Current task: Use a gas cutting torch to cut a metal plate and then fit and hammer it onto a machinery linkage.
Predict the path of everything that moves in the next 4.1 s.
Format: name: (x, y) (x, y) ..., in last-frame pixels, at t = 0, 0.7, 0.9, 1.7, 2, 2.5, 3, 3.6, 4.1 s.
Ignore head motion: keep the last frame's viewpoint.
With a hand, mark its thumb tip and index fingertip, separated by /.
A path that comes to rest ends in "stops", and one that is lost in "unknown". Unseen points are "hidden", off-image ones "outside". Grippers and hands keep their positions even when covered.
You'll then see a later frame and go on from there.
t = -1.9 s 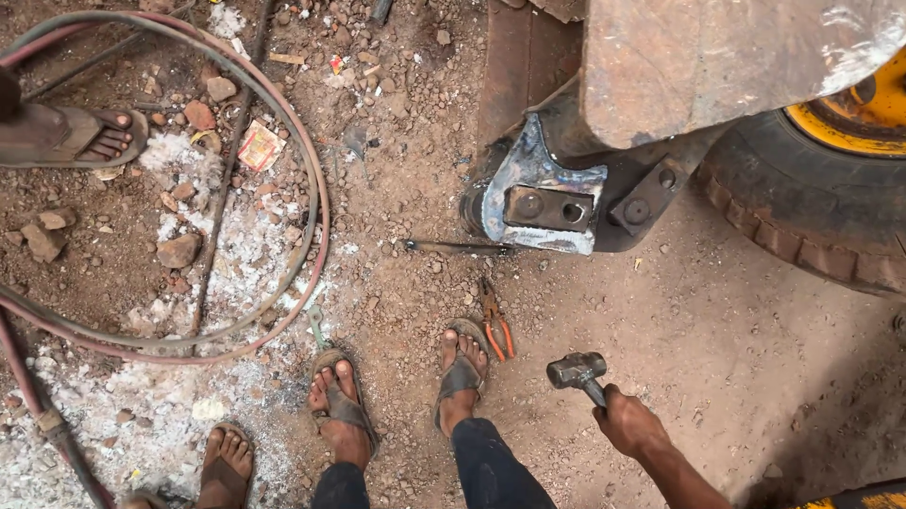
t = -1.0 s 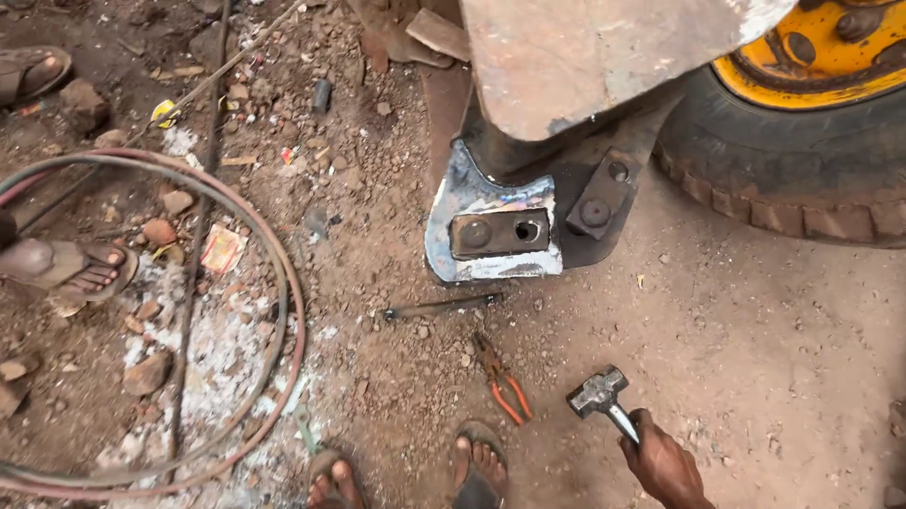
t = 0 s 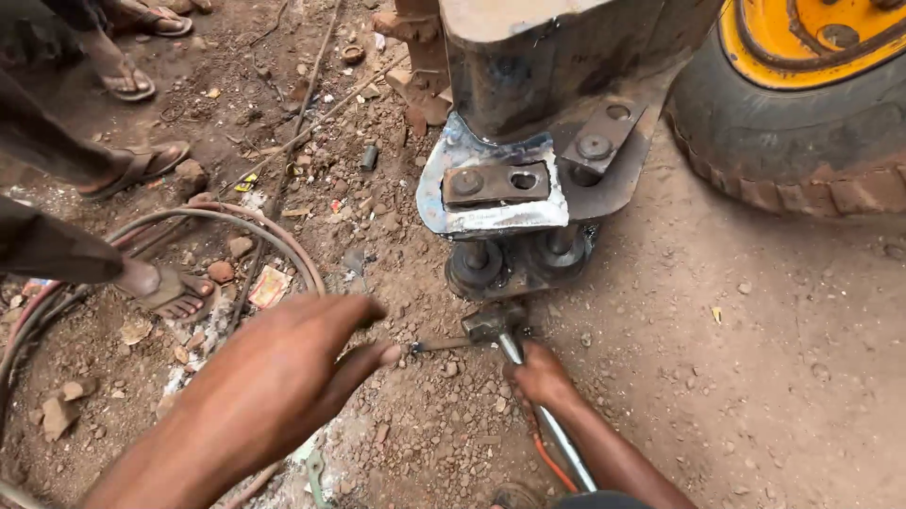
steel-handled hammer: (515, 356) (517, 371) (502, 359) (492, 352) (495, 347) (492, 351) (576, 401) (606, 407) (606, 407)
steel pin with flat end tab: (493, 184) (516, 194) (528, 194) (525, 182) (504, 196) (497, 172) (397, 113) (420, 399) (457, 395)
cut metal plate with white-marked slot: (486, 175) (486, 175) (486, 175) (486, 175) (486, 175) (486, 175) (486, 175) (499, 195) (472, 194)
left hand: (394, 357)/(367, 345) (502, 188)/(481, 184) (506, 202)/(477, 198) (515, 177)/(468, 192) (509, 130)/(475, 154) (484, 200)/(464, 171) (195, 104)/(178, 83) (378, 422)/(374, 407) (420, 412)/(412, 394)
right hand: (509, 384)/(511, 370) (513, 389)/(517, 370) (491, 357)/(494, 343) (484, 336)/(489, 323) (483, 338)/(490, 318) (484, 339)/(489, 315) (583, 429)/(584, 402) (551, 244)/(565, 228) (508, 255)/(549, 197)

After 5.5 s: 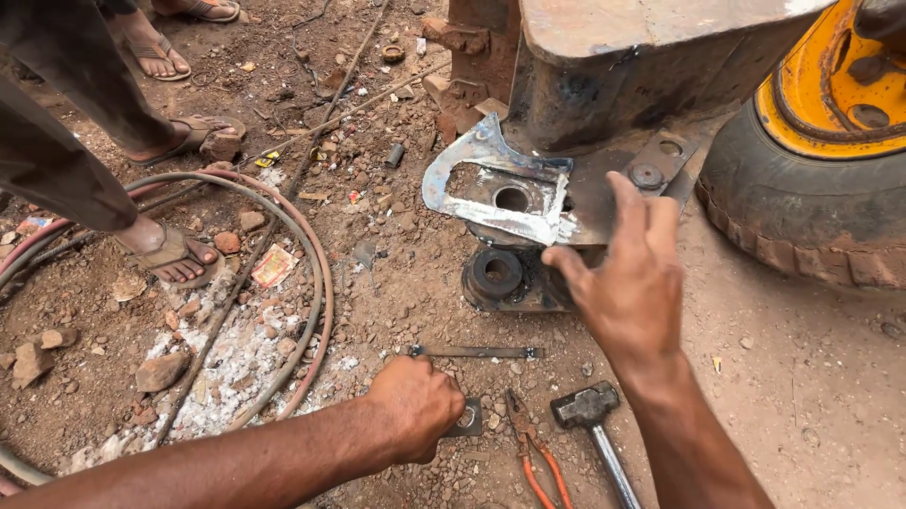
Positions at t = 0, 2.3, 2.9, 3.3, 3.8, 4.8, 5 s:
steel pin with flat end tab: (464, 417) outside stops
cut metal plate with white-marked slot: (495, 185) (528, 115) stops
brass gas cutting torch: hidden (224, 88) (621, 271) (598, 340) outside (615, 346) (596, 348)
red and grey gas hoses: (323, 290) (323, 290) (323, 290) (323, 290) (338, 306) (171, 307) (106, 308)
left hand: (421, 432)/(408, 415) outside (767, 280)/(635, 365) (331, 455)/(303, 480) (195, 461)/(186, 437) unknown
right hand: (557, 248)/(622, 176) outside (649, 508)/(525, 469) outside/(538, 459) outside outside/(545, 447) outside/(546, 450)

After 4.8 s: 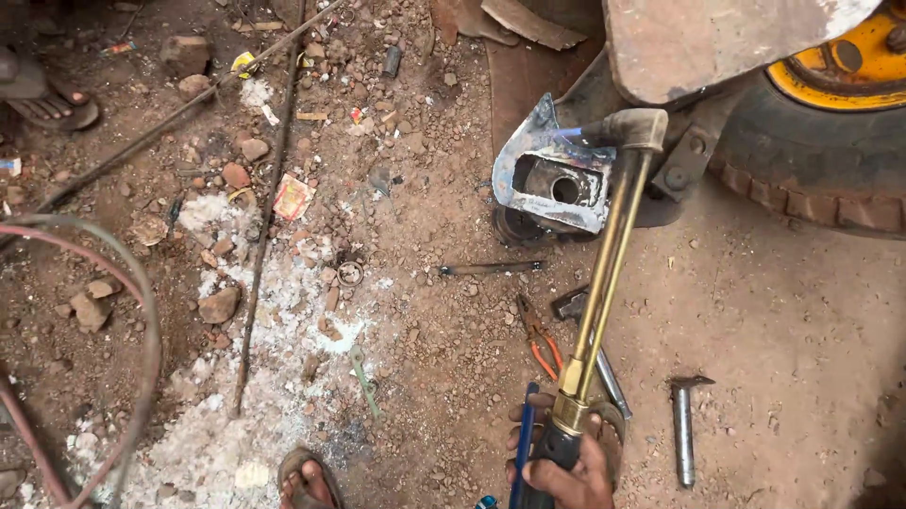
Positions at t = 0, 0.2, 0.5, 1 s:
red and grey gas hoses: (230, 311) (188, 338) stops
right hand: (534, 465)/(539, 397) (534, 476)/(539, 397) (567, 460)/(559, 412) (568, 455)/(564, 406)

